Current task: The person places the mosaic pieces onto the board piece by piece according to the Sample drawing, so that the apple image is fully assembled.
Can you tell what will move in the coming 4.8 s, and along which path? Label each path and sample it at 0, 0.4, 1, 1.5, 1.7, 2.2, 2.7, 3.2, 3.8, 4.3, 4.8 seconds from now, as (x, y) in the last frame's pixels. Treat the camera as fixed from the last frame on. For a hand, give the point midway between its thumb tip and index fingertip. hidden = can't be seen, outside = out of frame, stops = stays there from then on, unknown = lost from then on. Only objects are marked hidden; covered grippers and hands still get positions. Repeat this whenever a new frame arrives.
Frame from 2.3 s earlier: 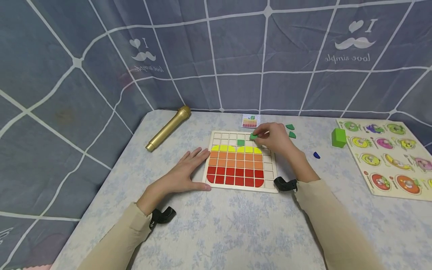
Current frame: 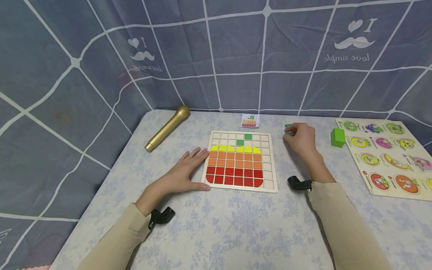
green quarter-circle mosaic tile: (288, 133) (284, 134) (251, 142) stops
green quarter-circle mosaic tile: (288, 125) (288, 125) (288, 125) (288, 125) (288, 125) (289, 127) (289, 129) (285, 131) (282, 134) (264, 136) (241, 135)
right hand: (284, 133) (280, 134) (252, 140) (248, 141) (248, 142) (267, 128) (284, 127) (283, 131) (280, 134) (262, 131) (241, 131)

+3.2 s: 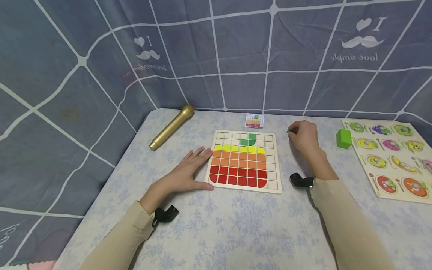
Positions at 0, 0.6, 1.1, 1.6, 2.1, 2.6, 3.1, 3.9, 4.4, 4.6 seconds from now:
green quarter-circle mosaic tile: (290, 131) (287, 135) (269, 136) (245, 135) stops
small blue semicircle mosaic tile: (321, 156) (321, 156) (321, 156) (321, 156) (321, 156) (321, 156) (320, 155) (319, 153) (300, 147) (282, 142)
right hand: (287, 131) (284, 134) (267, 131) (245, 131) (243, 133) (262, 133) (297, 141) (315, 154) (299, 148) (281, 143)

